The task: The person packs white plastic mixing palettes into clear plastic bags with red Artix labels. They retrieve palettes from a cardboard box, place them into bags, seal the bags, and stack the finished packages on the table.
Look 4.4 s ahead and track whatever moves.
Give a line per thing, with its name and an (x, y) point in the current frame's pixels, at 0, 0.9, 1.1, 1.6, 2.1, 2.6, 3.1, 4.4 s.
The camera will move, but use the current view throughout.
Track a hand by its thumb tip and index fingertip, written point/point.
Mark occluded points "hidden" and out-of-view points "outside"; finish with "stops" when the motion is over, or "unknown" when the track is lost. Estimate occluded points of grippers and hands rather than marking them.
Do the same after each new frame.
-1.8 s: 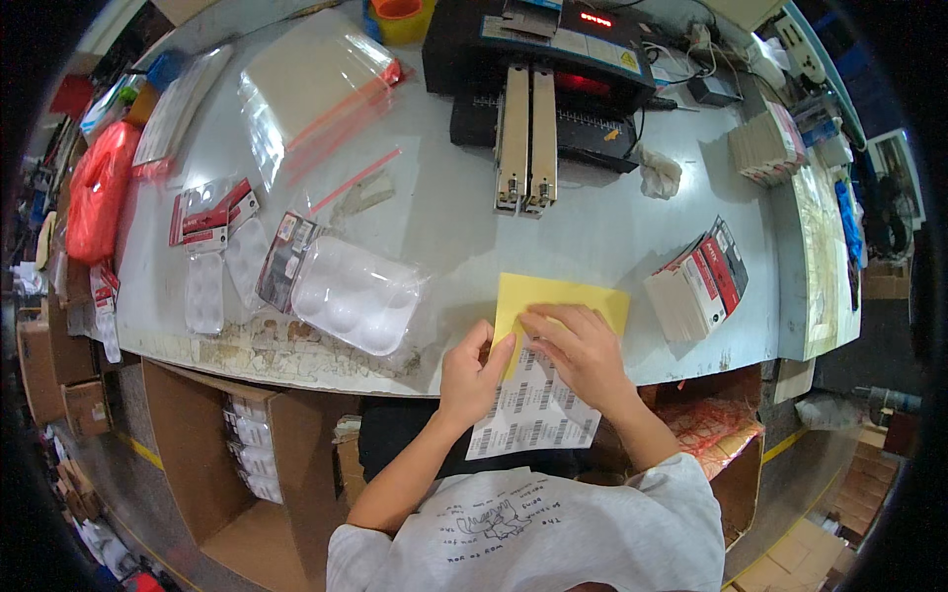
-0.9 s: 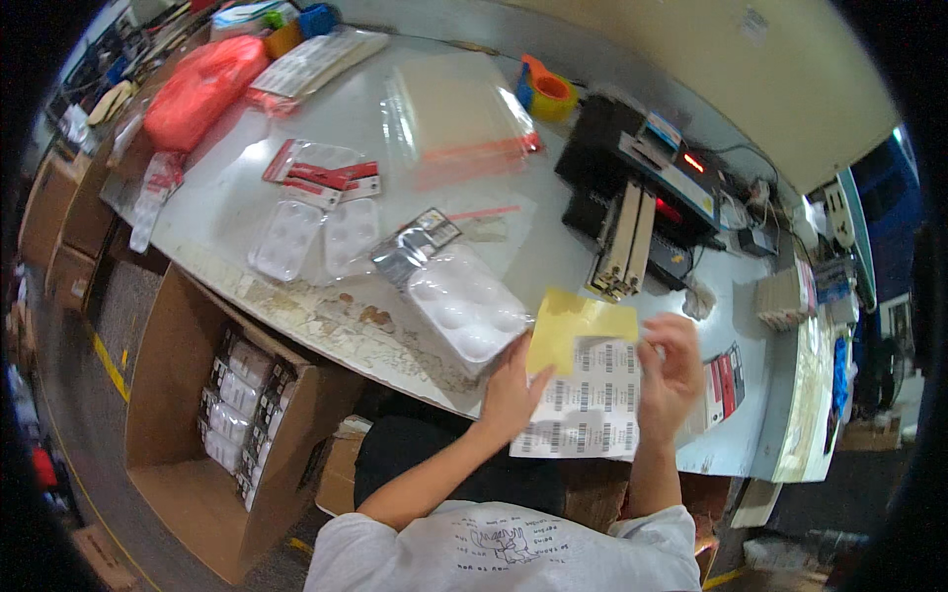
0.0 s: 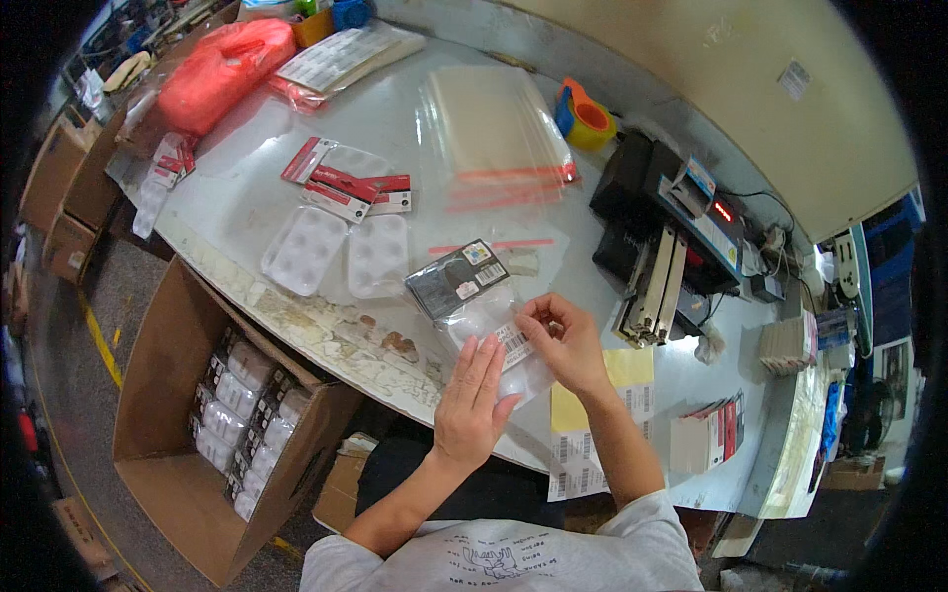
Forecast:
bagged multipack of palettes: (478, 318) (193, 414) (178, 472) (194, 487) (208, 482) (223, 477) hidden hidden
left hand: (512, 396)/(497, 351) (211, 419)/(174, 427) (187, 463)/(169, 488) (195, 484)/(181, 492) (216, 474)/(193, 488) (231, 474)/(209, 482) (197, 345)/(167, 330) (583, 437)/(621, 405)
right hand: (520, 323)/(524, 318) (381, 361)/(365, 310) (368, 354)/(353, 310) (382, 383)/(391, 334) (409, 379)/(417, 332) (360, 371)/(369, 317) (269, 407)/(220, 362) outside

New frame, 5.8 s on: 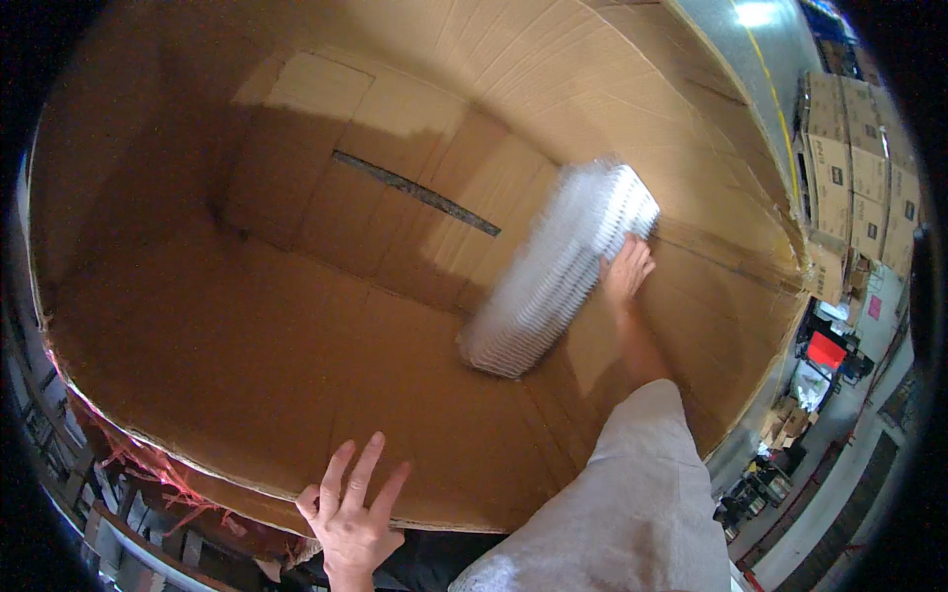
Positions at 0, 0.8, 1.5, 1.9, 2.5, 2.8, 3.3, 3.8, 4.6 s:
stack of wrapped white palettes: (615, 207) (606, 210) (602, 213) (602, 215) (579, 256) outside outside outside outside
left hand: (378, 500)/(402, 473) (376, 513)/(390, 473) (385, 508)/(393, 472) (382, 514)/(401, 472) (425, 465)/(438, 429) outside/(330, 582) outside outside outside
right hand: (605, 257)/(626, 231) (604, 254)/(615, 210) (609, 253)/(619, 211) (606, 255)/(612, 210) (571, 299)/(592, 244) outside outside outside outside

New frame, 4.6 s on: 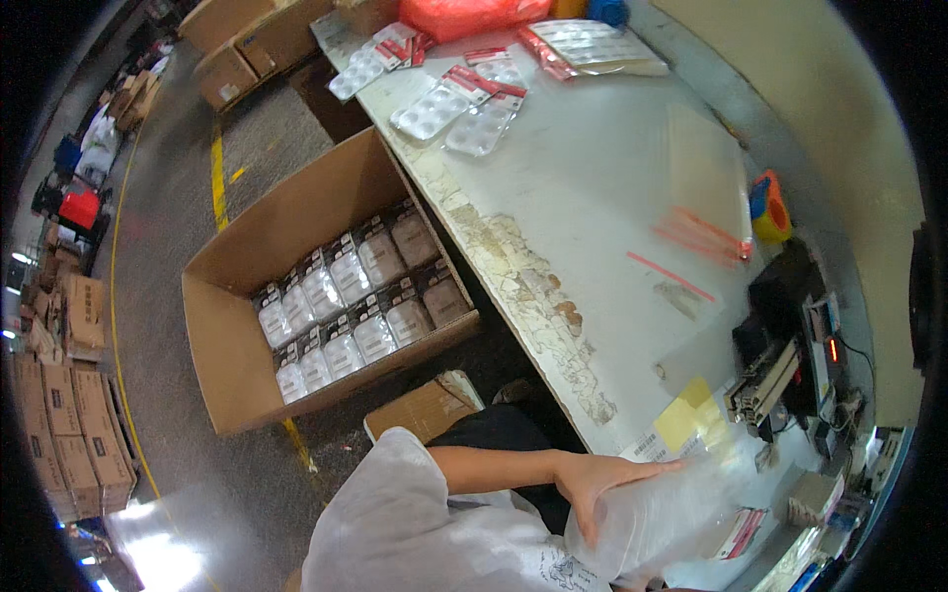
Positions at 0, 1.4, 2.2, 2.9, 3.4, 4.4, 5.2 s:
stack of wrapped white palettes: (659, 515) (716, 492) (746, 496) stops
wrapped white palette 1: hidden (635, 442) (639, 447) (637, 450) (668, 446) (675, 467) (671, 465)
red Artix header card 1: hidden hidden hidden hidden (736, 529) (720, 449) (713, 427)
left hand: (582, 544)/(680, 464) (638, 413)/(630, 393) (647, 425)/(650, 380) (647, 409)/(651, 395) (683, 394)/(674, 394) (697, 430)/(691, 429) (695, 412)/(688, 413)
right hand: (640, 517)/(688, 505) (672, 505)/(684, 493) (768, 481)/(778, 469) (785, 482)/(787, 472) (733, 526)/(751, 529) (725, 474)/(725, 467) (706, 472)/(694, 478)

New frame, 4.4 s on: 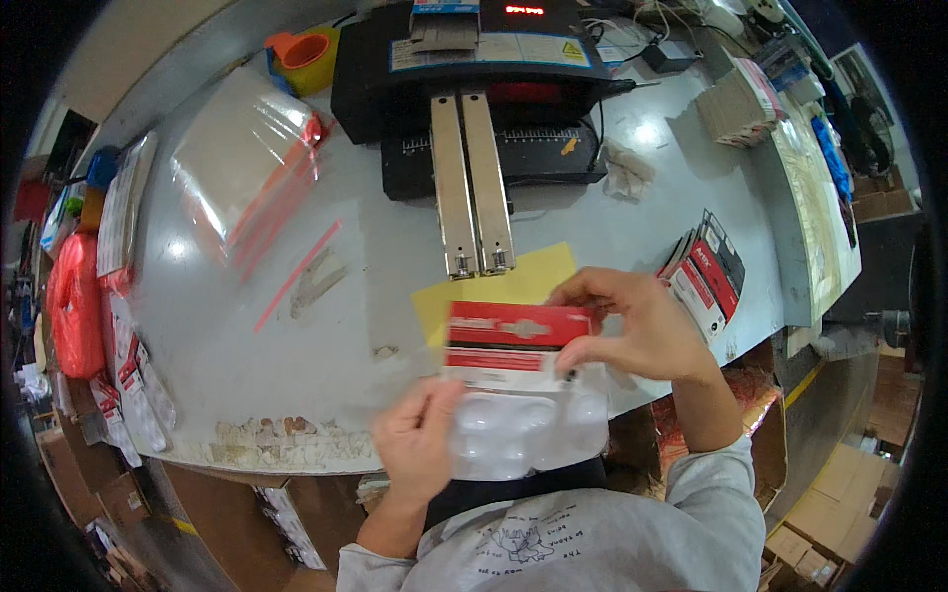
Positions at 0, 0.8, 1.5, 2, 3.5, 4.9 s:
red Artix header card 1: (515, 346) (479, 331) (469, 330) stops
left hand: (454, 384)/(458, 379) (428, 375)/(436, 368) (418, 375)/(428, 371) (425, 375)/(433, 365) (424, 379)/(431, 370) (422, 380)/(426, 377)
right hand: (556, 366)/(562, 333) (540, 379)/(544, 386) (551, 364)/(537, 355) (546, 363)/(532, 382) (542, 376)/(547, 372) (548, 364)/(531, 359)

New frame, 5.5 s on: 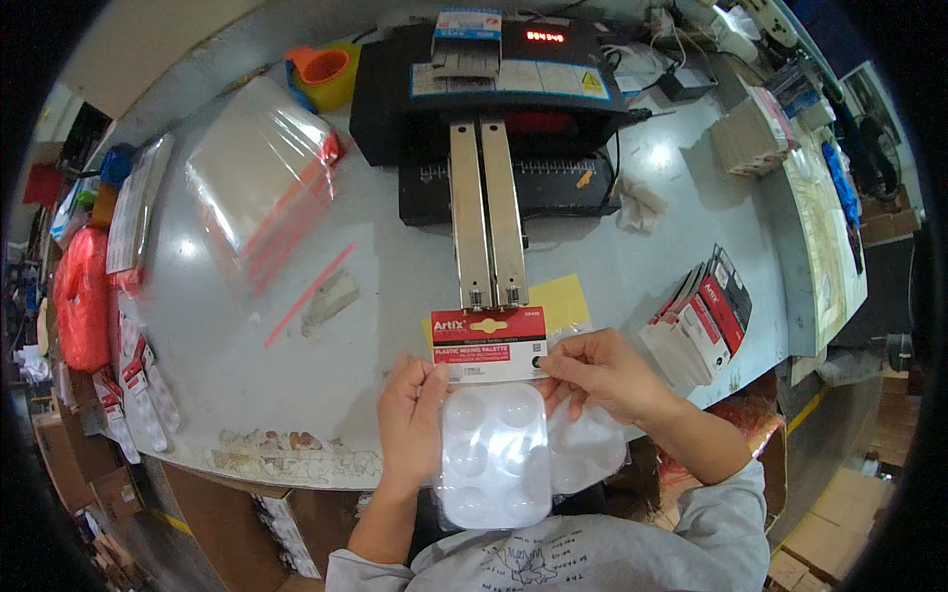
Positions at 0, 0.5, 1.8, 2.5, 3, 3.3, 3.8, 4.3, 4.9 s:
wrapped white palette 1: (493, 453) (498, 389) (217, 397) stops
red Artix header card 1: (489, 343) (474, 287) (188, 345) stops
wrapped white palette 2: hidden hidden (546, 514) (488, 492) (498, 495) (487, 415) (486, 395) (265, 422) (265, 422)
red Artix header card 2: hidden hidden (754, 472) (522, 453) (498, 396) (478, 316) (470, 291) (245, 360) (245, 360)
wrapped white palette 3: hidden hidden hidden hidden hidden hidden (461, 471) (451, 462) (506, 486)
red Artix header card 3: hidden hidden hidden hidden hidden hidden hidden (700, 334) (539, 402)
left hand: (442, 365)/(442, 386) (437, 315)/(435, 335) (515, 456)/(513, 438) (475, 445)/(475, 444) (433, 405)/(445, 419) (431, 338)/(434, 361) (425, 321)/(430, 337) (386, 420)/(378, 417) (490, 431)/(502, 428)
right hand: (542, 362)/(541, 383) (534, 306)/(527, 324) (669, 386)/(686, 325) (535, 428)/(546, 380) (552, 414)/(554, 429) (530, 332)/(529, 348) (531, 307)/(524, 315) (698, 324)/(731, 266) (529, 429)/(543, 379)

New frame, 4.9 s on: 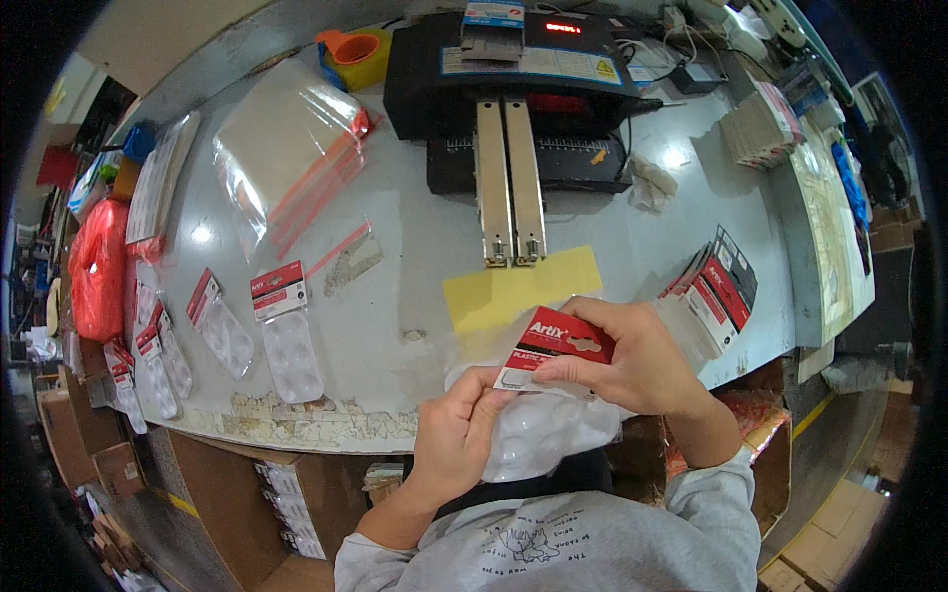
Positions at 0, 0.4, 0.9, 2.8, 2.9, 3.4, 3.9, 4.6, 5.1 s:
wrapped white palette 3: (521, 434) (515, 426) (501, 414) (305, 348) stops
red Artix header card 3: (555, 354) (545, 341) (515, 322) (306, 271) stops
wrapped white palette 4: hidden hidden hidden (533, 417) (534, 440) (516, 428) (503, 403) (504, 344) (312, 339)
red Artix header card 4: hidden hidden hidden (701, 333) (595, 357) (552, 347) (503, 307) (493, 247) (295, 268)
left hand: (507, 384)/(518, 384) (504, 383)/(505, 385) (443, 355)/(456, 357) (514, 371)/(520, 381) (515, 389)/(524, 387) (485, 377)/(490, 377) (455, 331)/(459, 350) (448, 270)/(453, 296) (417, 342)/(392, 332)
right hand: (545, 379)/(559, 333) (543, 382)/(556, 346) (568, 358)/(562, 365) (670, 344)/(684, 297) (580, 385)/(593, 337) (559, 349)/(574, 325) (560, 334)/(558, 350) (549, 264)/(543, 274) (703, 297)/(741, 240)

